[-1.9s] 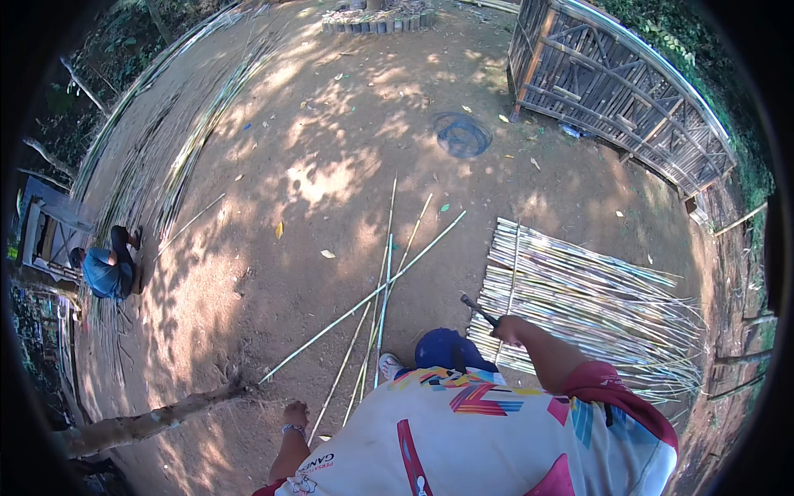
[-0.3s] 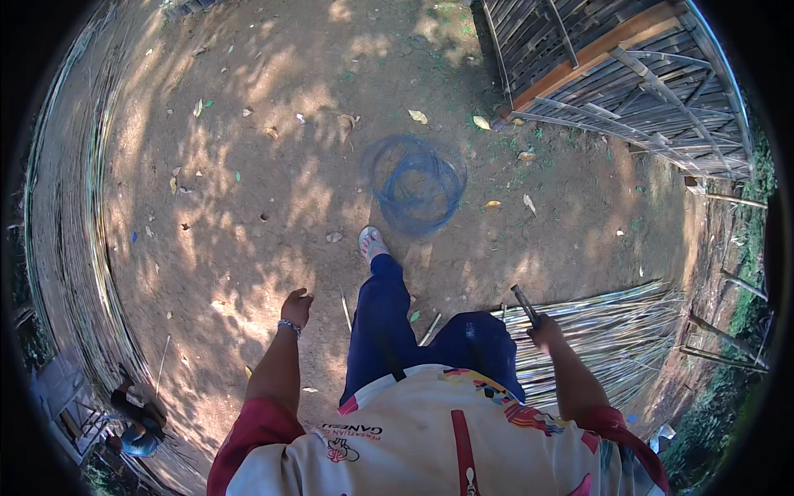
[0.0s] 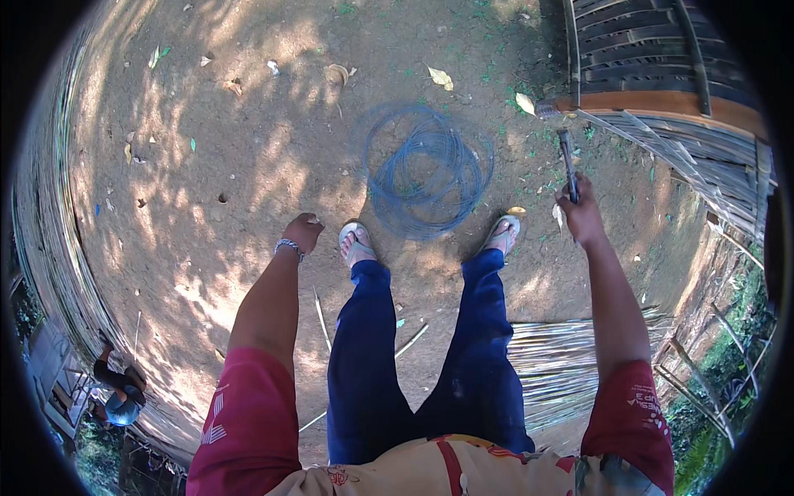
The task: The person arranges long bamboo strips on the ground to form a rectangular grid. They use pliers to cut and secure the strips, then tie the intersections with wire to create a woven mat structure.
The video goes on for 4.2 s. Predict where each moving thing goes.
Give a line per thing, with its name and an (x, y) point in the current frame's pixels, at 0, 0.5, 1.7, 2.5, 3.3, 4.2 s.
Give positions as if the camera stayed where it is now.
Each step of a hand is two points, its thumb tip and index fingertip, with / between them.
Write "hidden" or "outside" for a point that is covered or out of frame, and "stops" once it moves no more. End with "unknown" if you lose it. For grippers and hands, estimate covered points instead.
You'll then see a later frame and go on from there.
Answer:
metal pliers with black handles: (569, 166) (476, 133) (417, 188) (406, 181) (460, 215) hidden
coil of gray wire: (426, 170) (405, 167) (442, 165) (434, 177) (422, 193) hidden
left hand: (323, 226)/(313, 219) (351, 171)/(335, 172) (391, 208)/(367, 221) (381, 205)/(385, 206) (409, 203)/(414, 206) unknown
right hand: (559, 194)/(568, 191) (465, 165)/(460, 149) (431, 205)/(437, 186) (409, 202)/(416, 191) (446, 237)/(438, 225) unknown

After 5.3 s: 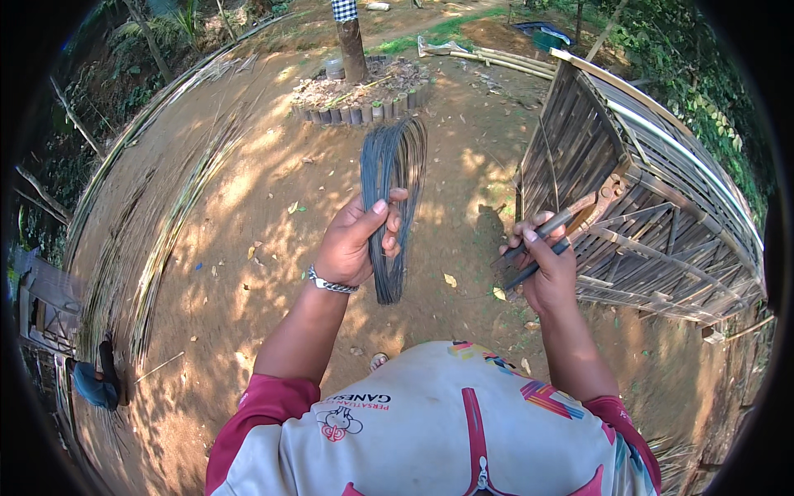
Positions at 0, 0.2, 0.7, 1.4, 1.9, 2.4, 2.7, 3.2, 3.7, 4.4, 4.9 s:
metal pliers with black handles: (562, 227) (574, 219) (583, 284) (566, 221) (584, 195) (509, 221) (488, 214) (432, 204) (436, 143) (480, 161) (478, 171)
coil of gray wire: (392, 205) (396, 219) (364, 191) (408, 183) (431, 226) (311, 198) (312, 177) (333, 174) (367, 191) (428, 224) (431, 212)
left hand: (381, 202)/(401, 193) (365, 205)/(390, 200) (313, 197)/(335, 192) (359, 212)/(382, 206) (378, 210)/(379, 199) (323, 89)/(327, 92) (310, 54)/(307, 69) (301, 55)/(312, 71) (354, 107)/(340, 111) (227, 231)/(238, 222) (409, 223)/(385, 196)
right hand: (526, 234)/(535, 220) (532, 222)/(544, 215) (584, 263)/(587, 261) (539, 221)/(545, 215) (556, 190)/(561, 189) (473, 254)/(479, 249) (452, 247)/(460, 238) (395, 235)/(408, 227) (404, 159)/(392, 150) (460, 148)/(435, 147) (449, 158)/(447, 156)

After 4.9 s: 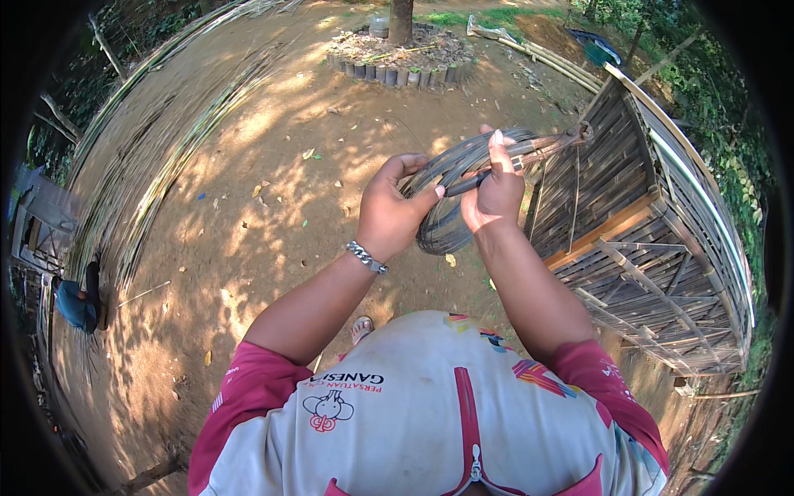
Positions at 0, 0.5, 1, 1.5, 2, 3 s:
metal pliers with black handles: (521, 157) (542, 175) (503, 152) (495, 145) (504, 140) (468, 212)
coil of gray wire: (464, 186) (471, 213) (443, 203) (424, 226) (424, 205) (441, 198)
left hand: (440, 191)/(420, 158) (343, 166)/(349, 140) (437, 181)/(437, 167) (449, 198)/(461, 186) (427, 162)/(449, 145) (441, 172)/(452, 140)
right hand: (495, 136)/(493, 134) (529, 154)/(508, 148) (473, 140)/(471, 137) (474, 150)/(467, 149) (489, 158)/(478, 150) (483, 232)/(479, 193)

